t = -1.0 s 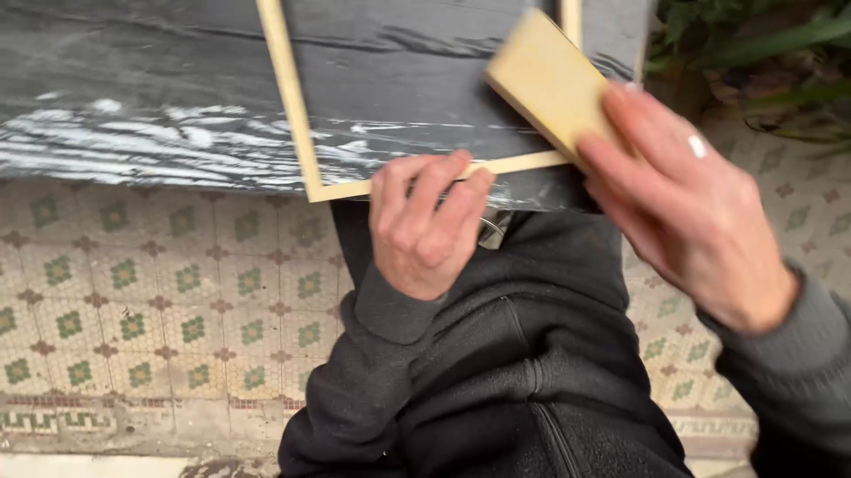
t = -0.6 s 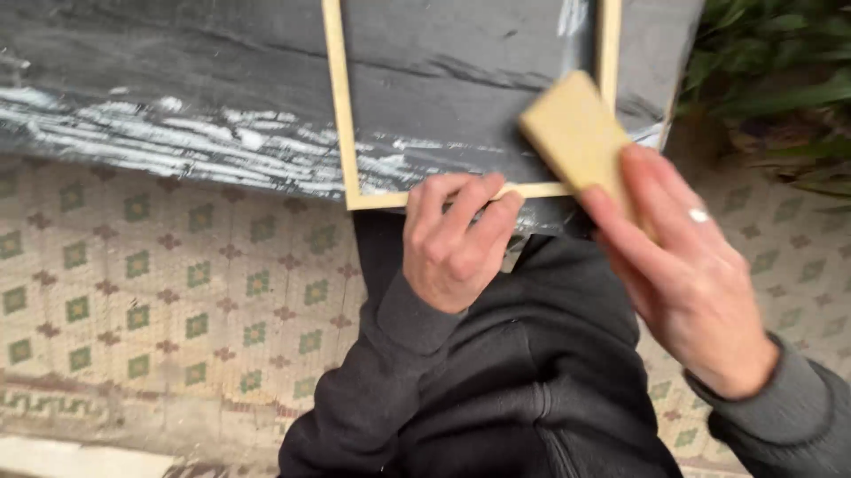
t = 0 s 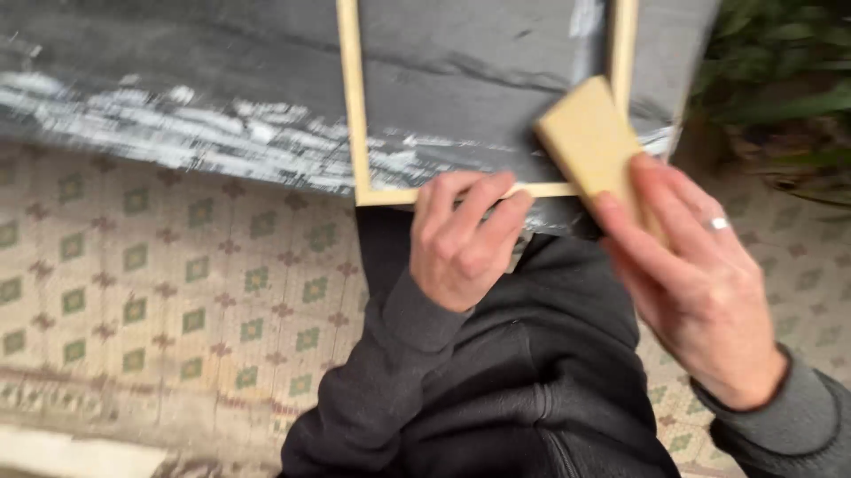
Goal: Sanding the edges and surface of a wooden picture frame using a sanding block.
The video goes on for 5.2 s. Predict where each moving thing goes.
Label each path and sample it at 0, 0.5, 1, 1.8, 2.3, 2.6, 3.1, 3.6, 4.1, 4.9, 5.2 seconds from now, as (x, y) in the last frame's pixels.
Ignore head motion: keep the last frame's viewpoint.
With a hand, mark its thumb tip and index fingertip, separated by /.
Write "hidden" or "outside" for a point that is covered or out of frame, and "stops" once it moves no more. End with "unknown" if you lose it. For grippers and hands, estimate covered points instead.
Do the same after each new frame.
yellow sanding block: (616, 179) (628, 141) (608, 115) (603, 142) (609, 188) (606, 157) (599, 167) (739, 240) (708, 238) (599, 197) (614, 199)
left hand: (512, 199)/(517, 185) (506, 200)/(513, 184) (506, 206)/(513, 190) (517, 230)/(524, 208) (523, 220)/(528, 206) (525, 221)/(530, 207) (520, 218)/(524, 199) (574, 244)/(585, 223) (646, 282)/(640, 219) (550, 237)/(536, 193) (548, 236)/(532, 195)
right hand: (614, 214)/(607, 169) (614, 204)/(610, 152) (618, 210)/(604, 158) (625, 246)/(606, 189) (635, 258)/(625, 197) (622, 252)/(611, 197) (627, 243)/(611, 186) (725, 272)/(728, 225) (707, 284)/(741, 221) (614, 231)/(609, 186) (622, 243)/(610, 194)

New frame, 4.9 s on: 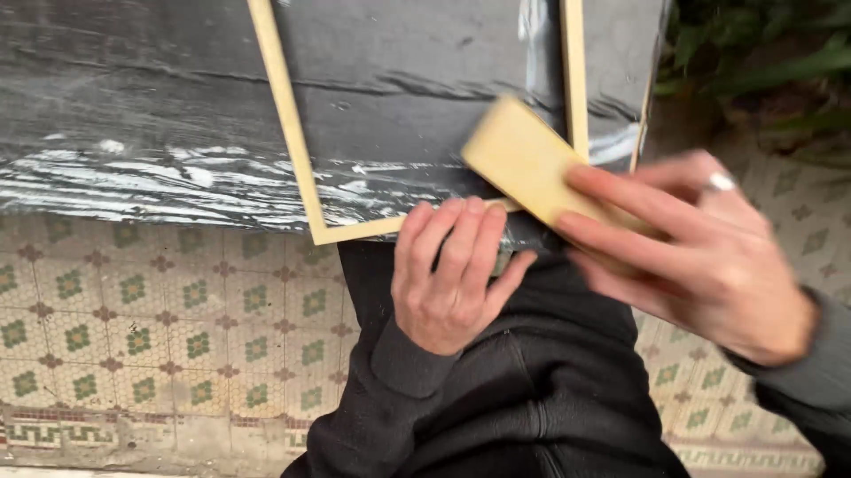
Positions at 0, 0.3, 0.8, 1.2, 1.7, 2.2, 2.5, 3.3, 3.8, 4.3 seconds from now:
yellow sanding block: (569, 197) (587, 197) (551, 175) (645, 152) (583, 198) (583, 146) (570, 162) (608, 99) (640, 140) (602, 191)
right hand: (591, 232)/(577, 186) (601, 244)/(580, 194) (614, 217)/(600, 169) (596, 244)/(575, 196) (587, 225)/(583, 178) (620, 208)/(617, 157) (616, 219)/(611, 165) (627, 207)/(613, 154) (631, 229)/(618, 183) (616, 244)/(598, 196)

